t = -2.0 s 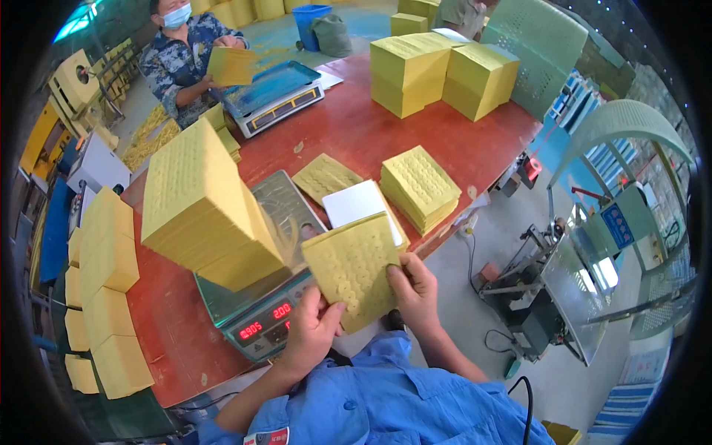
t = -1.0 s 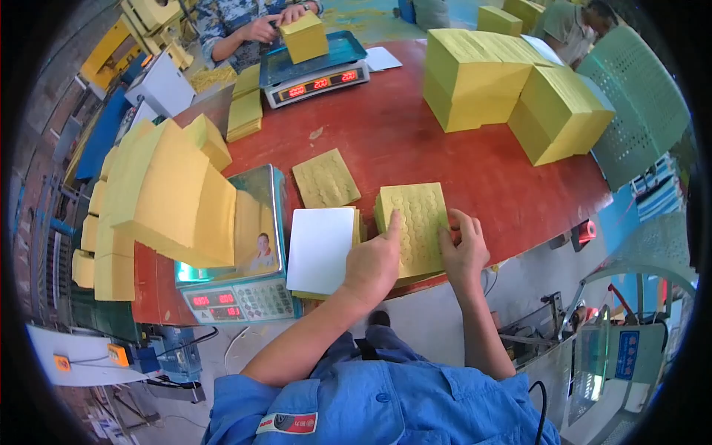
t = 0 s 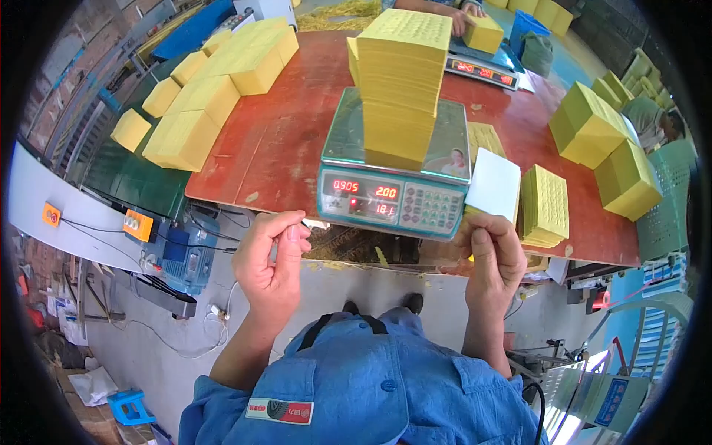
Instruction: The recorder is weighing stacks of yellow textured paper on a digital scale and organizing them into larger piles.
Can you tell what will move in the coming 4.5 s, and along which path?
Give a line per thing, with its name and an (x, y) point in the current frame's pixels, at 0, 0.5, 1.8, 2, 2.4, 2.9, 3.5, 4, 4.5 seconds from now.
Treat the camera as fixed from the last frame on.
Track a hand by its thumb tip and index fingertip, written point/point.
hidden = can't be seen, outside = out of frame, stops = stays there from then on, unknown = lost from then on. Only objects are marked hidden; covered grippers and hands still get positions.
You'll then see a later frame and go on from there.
tall yellow paper stack: (400, 89) (400, 89) (406, 89) (408, 103) (404, 62) (406, 84) (401, 97) (496, 96) (634, 183)
left hand: (294, 228)/(303, 215) (279, 207)/(288, 199) (370, 95)/(392, 90) (371, 114)/(393, 115) (360, 12)/(392, 0) (400, 78)/(431, 65) (355, 78)/(393, 67) (422, 80)/(456, 72) (628, 187)/(632, 179)
right hand: (479, 230)/(472, 222) (441, 228)/(434, 220) (452, 97)/(438, 90) (451, 117)/(447, 104) (443, 202)/(450, 190) (424, 200)/(415, 192) (406, 201)/(394, 189) (491, 206)/(479, 187) (604, 243)/(593, 229)

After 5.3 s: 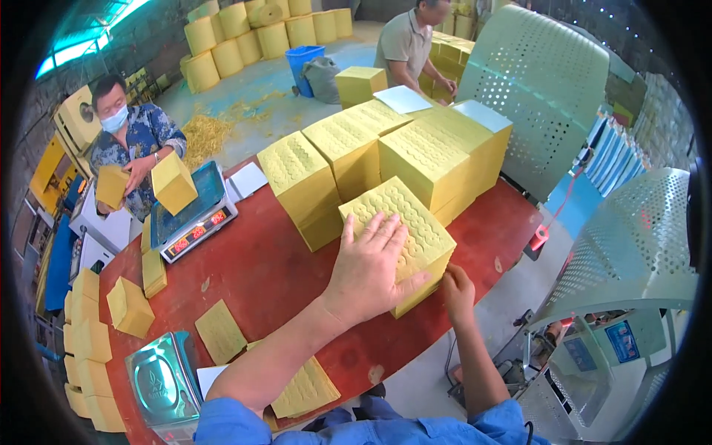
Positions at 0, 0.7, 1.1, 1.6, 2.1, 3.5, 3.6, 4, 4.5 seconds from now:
tall yellow paper stack: (398, 243) (392, 215) (392, 207) (393, 205) (396, 211) stops
right hand: (451, 275)/(448, 270) (389, 287)/(404, 285) (388, 279)/(401, 279) (386, 276)/(401, 276) (393, 297)/(395, 299) (98, 415)/(95, 413) (95, 406)/(93, 404) (86, 351)/(82, 348) (97, 325)/(93, 316)

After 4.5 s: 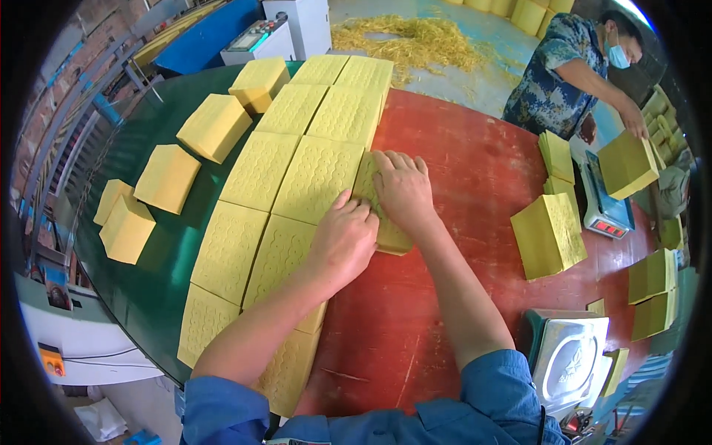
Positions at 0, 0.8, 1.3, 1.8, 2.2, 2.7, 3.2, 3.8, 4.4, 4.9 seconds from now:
short yellow paper stack: (384, 206) (453, 396) (461, 424) (430, 435) (536, 425) (586, 345) (595, 360) (586, 362) stops
left hand: (371, 246)/(374, 217) (438, 440)/(443, 418) (465, 430)/(473, 412) outside/(447, 436) (515, 428)/(528, 406) (564, 351)/(570, 344) (584, 405)/(592, 400) (555, 431)/(565, 428) outside outside
right hand: (383, 176)/(382, 154) (456, 378)/(466, 356) (464, 439)/(463, 432) (451, 439)/(446, 430) outside (615, 358)/(618, 345) (587, 380)/(595, 369) (577, 430)/(588, 423) outside outside

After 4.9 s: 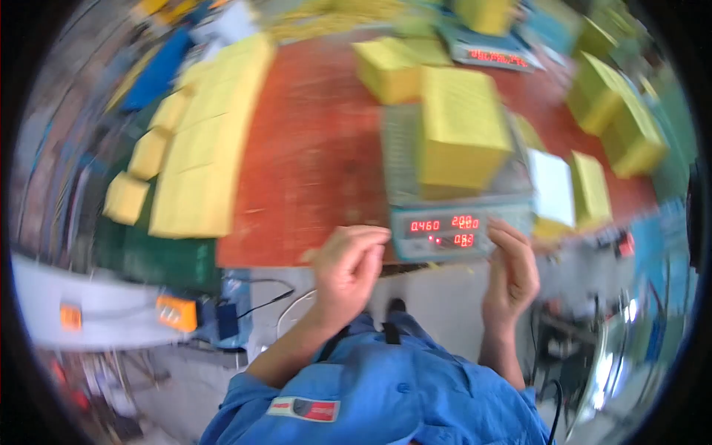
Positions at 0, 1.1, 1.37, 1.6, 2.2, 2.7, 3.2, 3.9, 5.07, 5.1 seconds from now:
short yellow paper stack: (202, 206) (212, 197) (209, 197) (221, 195) (250, 220) (302, 245) (325, 272) (423, 202) (474, 82) (475, 83)
left hand: (373, 244)/(384, 237) (209, 202)/(200, 190) (199, 198)/(188, 184) (201, 197)/(191, 184) (229, 221)/(221, 200) (281, 252)/(284, 222) (294, 279)/(306, 264) (331, 230)/(365, 201) (442, 51)/(444, 76) (442, 49)/(443, 75)
right hand: (496, 248)/(492, 234) (214, 186)/(208, 176) (243, 176)/(243, 168) (251, 184)/(253, 171) (292, 205)/(292, 196) (351, 279)/(350, 271) (367, 278)/(362, 271) (488, 219)/(479, 185) (508, 110)/(494, 104) (508, 110)/(494, 103)

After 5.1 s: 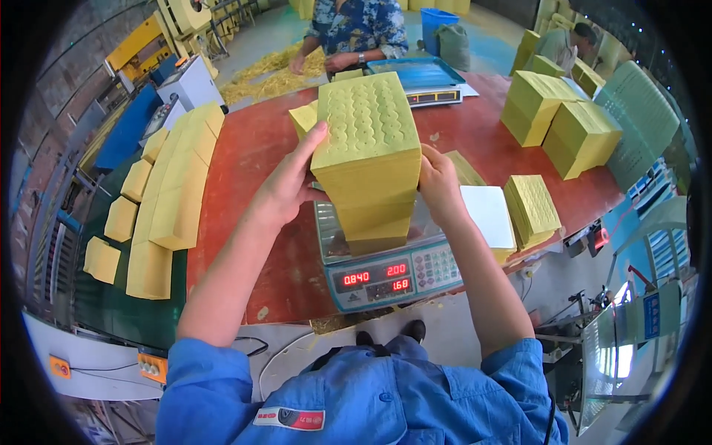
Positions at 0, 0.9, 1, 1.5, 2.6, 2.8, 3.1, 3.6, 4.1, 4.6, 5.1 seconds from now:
thin bunch of yellow sheets: hidden hidden hidden hidden hidden hidden (366, 115) (364, 113) (365, 135) (371, 170) (513, 202)
left hand: (323, 121)/(343, 137) (236, 257)/(272, 246) (236, 259)/(271, 249) (252, 250)/(292, 240) (361, 165)/(367, 131) (360, 162)/(365, 132) (360, 163)/(364, 137) (358, 154)/(360, 141) (328, 181)/(317, 170) (330, 217)/(339, 212) (496, 227)/(494, 220)
right hand: (414, 153)/(403, 150) (447, 220)/(437, 206) (446, 221)/(438, 207) (448, 230)/(440, 215) (442, 236)/(428, 227) (440, 220)/(425, 212) (433, 180)/(432, 158) (416, 156)/(415, 133) (430, 181)/(430, 172) (425, 216)/(447, 171) (535, 229)/(542, 209)

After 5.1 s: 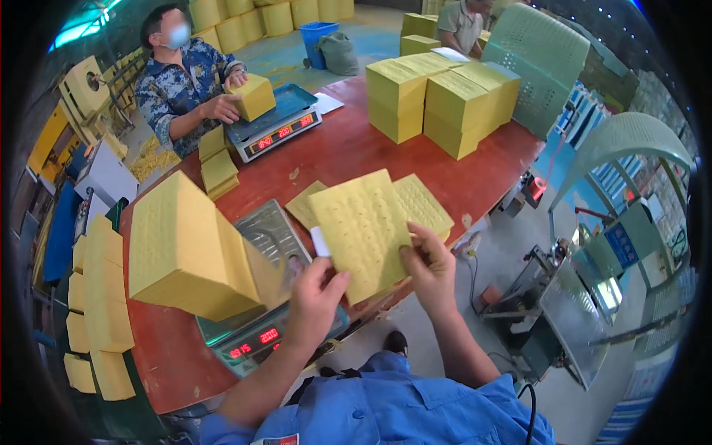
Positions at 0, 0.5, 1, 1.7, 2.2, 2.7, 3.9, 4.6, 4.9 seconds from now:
short yellow paper stack: (231, 273) (231, 273) (231, 273) (231, 273) (231, 273) (231, 295) (238, 324) stops
short yellow paper stack: (178, 247) (178, 247) (178, 247) (178, 247) (178, 247) (191, 241) (194, 263) stops
thin bunch of yellow sheets: (362, 234) (408, 213) stops
left hand: (345, 272)/(344, 262) (401, 238)/(379, 217) (408, 247)/(401, 234) (185, 378)/(187, 371) (158, 331)/(163, 325) (160, 268)/(174, 250) (145, 351)/(145, 304) (166, 382)/(142, 342) (173, 382)/(144, 344)
right hand: (404, 251)/(407, 226) (437, 218)/(436, 206) (442, 211)/(443, 197) (273, 336)/(260, 326) (247, 324)/(235, 314) (221, 279)/(231, 235) (284, 303)/(283, 262) (295, 341)/(284, 300) (303, 341)/(292, 300)

